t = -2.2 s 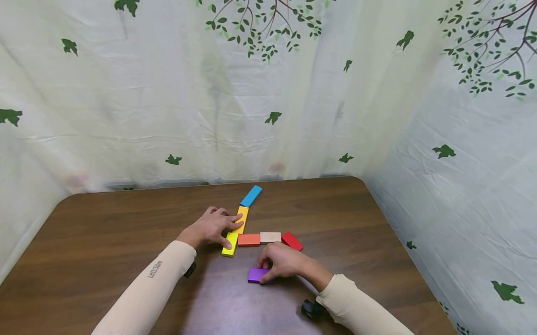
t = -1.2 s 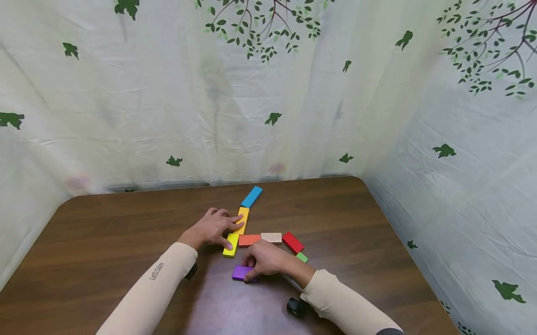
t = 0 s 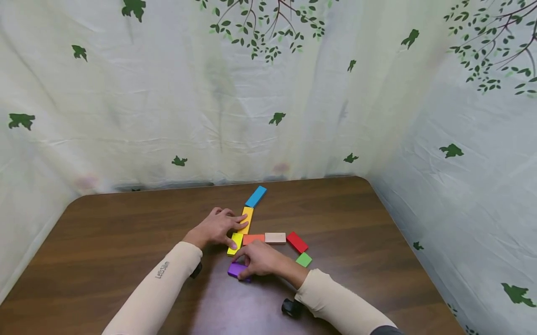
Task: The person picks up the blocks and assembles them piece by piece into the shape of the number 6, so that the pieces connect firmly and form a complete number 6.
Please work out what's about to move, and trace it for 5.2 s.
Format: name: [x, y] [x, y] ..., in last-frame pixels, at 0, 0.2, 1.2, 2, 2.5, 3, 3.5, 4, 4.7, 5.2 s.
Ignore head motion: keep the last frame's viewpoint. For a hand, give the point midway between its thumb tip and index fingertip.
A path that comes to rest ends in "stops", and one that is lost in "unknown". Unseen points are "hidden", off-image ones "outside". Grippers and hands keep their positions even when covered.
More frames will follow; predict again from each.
right hand: [226, 270] [226, 270] [222, 268] [220, 266] [220, 265] [220, 265] [221, 265] [220, 265] [239, 260] [263, 259]

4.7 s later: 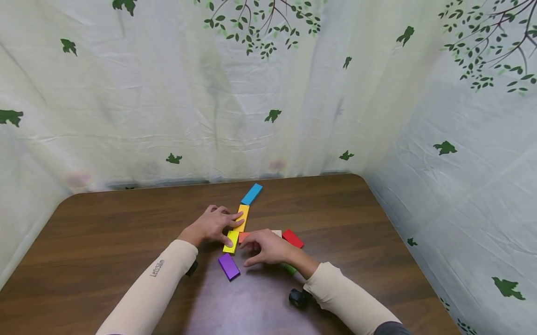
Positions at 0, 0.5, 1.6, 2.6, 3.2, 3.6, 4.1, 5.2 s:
green block: [290, 268] [290, 268] [295, 262] [293, 261] [285, 265] [278, 268] [268, 270] [255, 276]
right hand: [235, 258] [259, 257] [283, 269] [283, 265] [274, 269] [267, 272] [256, 274] [243, 278]

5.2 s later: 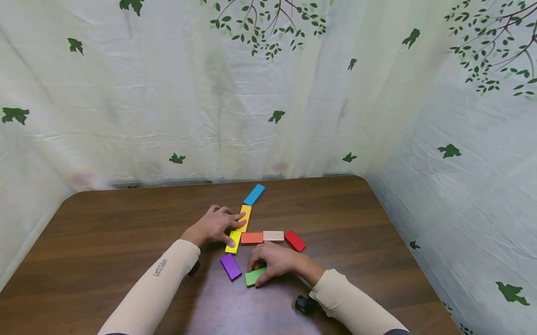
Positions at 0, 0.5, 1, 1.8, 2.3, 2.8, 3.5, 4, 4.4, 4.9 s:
green block: [258, 276] [255, 278] [252, 281] [250, 283] stops
right hand: [245, 279] [241, 280] [239, 282] [237, 284] [236, 285] [241, 275] [264, 252] [277, 243] [283, 242] [285, 242]

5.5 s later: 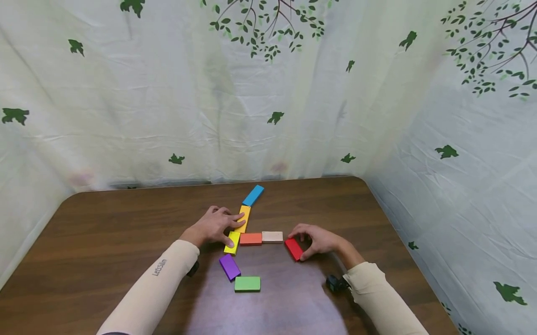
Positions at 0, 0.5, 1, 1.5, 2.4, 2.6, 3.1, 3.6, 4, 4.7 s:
red block: [294, 249] [291, 257] [286, 261] [280, 265] [274, 270] [273, 271] [271, 273] stops
right hand: [286, 248] [283, 256] [277, 261] [271, 266] [263, 270] [262, 271] [261, 274] stops

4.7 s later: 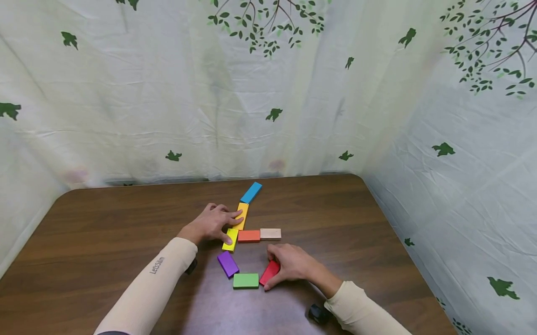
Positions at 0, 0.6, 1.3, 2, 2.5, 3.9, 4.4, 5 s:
plain wooden block: [270, 234] [270, 234] [270, 234] [269, 235] [270, 237] [269, 244] stops
right hand: [260, 275] [262, 262] [259, 239] [260, 237] [262, 237] [263, 244] stops

